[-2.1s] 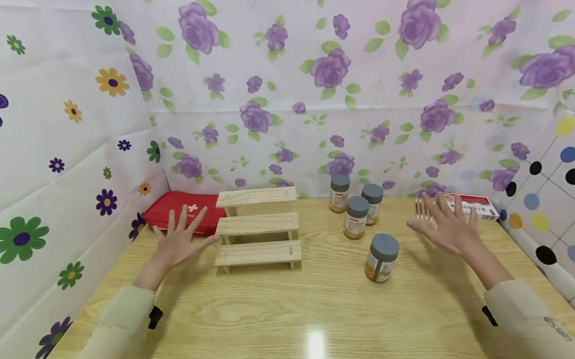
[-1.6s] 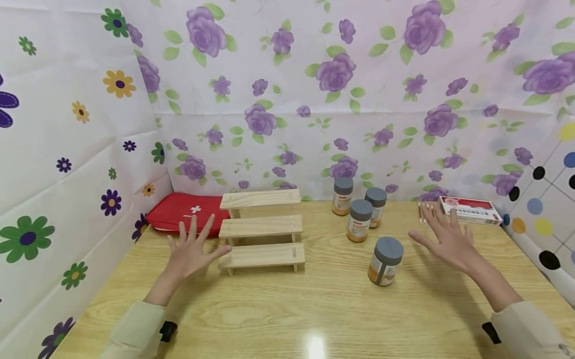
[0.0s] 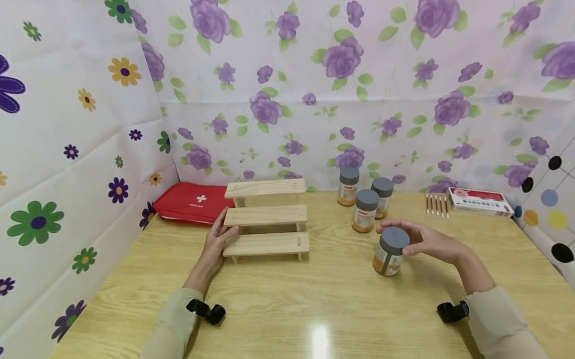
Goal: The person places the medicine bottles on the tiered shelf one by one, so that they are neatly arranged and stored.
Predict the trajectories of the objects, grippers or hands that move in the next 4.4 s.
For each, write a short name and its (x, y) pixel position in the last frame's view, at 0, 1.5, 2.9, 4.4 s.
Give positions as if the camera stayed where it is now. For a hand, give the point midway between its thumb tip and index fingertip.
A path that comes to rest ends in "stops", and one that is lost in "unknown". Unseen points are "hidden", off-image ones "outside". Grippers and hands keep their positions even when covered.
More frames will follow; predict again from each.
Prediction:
gray-capped medicine bottle: (391, 251) (388, 246) (358, 205) (245, 166)
right hand: (383, 235) (383, 231) (352, 189) (238, 152)

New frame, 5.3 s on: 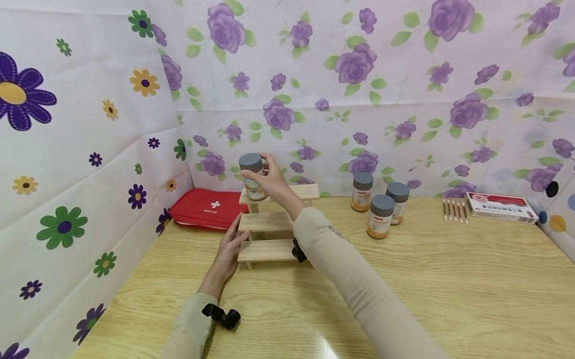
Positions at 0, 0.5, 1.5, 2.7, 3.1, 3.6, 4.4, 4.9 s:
right hand: (248, 162) (253, 165) (300, 175) (379, 176) (379, 182) (378, 189) (376, 198) (374, 200)

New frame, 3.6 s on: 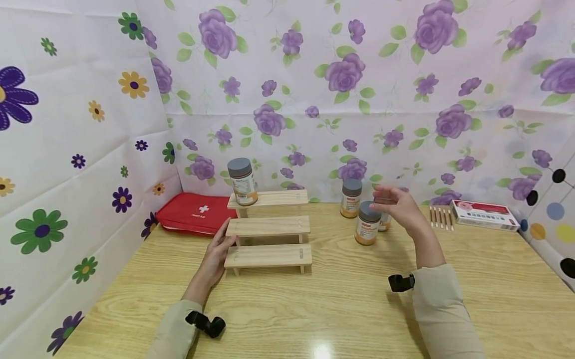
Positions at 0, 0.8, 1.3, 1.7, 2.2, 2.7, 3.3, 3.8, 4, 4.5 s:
gray-capped medicine bottle: (367, 223) (368, 223) (367, 223) (366, 224) (361, 219) (365, 208) (357, 197) (323, 184) (305, 180) (287, 180)
right hand: (367, 195) (364, 203) (363, 205) (363, 206) (360, 201) (362, 189) (356, 180) (322, 164) (302, 160) (283, 161)

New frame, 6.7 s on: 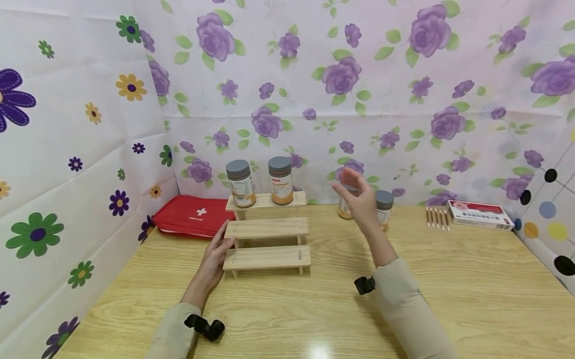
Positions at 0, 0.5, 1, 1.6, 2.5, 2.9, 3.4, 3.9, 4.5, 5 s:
gray-capped medicine bottle: (383, 209) (383, 209) (383, 209) (383, 209) (381, 210) (381, 210) (381, 210) (386, 209) (383, 203) (380, 196)
right hand: (334, 176) (367, 171) (383, 176) (378, 189) (377, 194) (376, 195) (377, 194) (382, 193) (380, 188) (375, 180)

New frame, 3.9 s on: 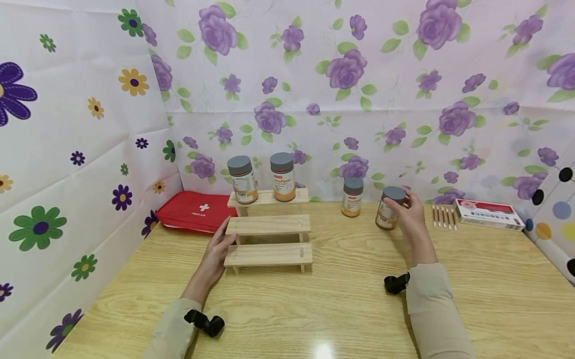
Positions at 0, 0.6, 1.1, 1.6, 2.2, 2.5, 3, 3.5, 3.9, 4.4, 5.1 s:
gray-capped medicine bottle: (390, 207) (387, 202) (383, 194) (371, 187) (347, 191) (335, 194) (317, 197) (284, 201) (265, 203) (256, 204) (248, 208)
right hand: (387, 191) (385, 186) (380, 178) (367, 171) (343, 175) (333, 178) (313, 181) (281, 182) (260, 185) (250, 187) (242, 190)

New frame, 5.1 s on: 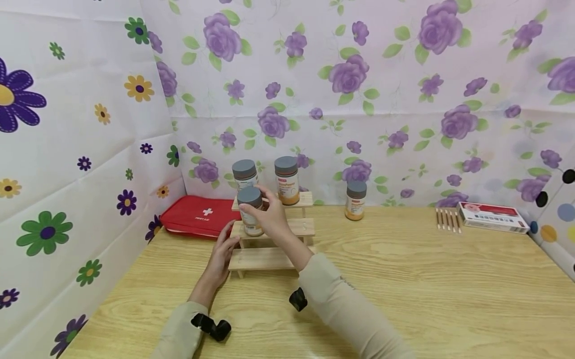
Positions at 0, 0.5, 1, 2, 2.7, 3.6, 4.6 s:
right hand: (246, 193) (244, 193) (248, 196) (277, 193) (304, 187) (339, 178) (362, 177)

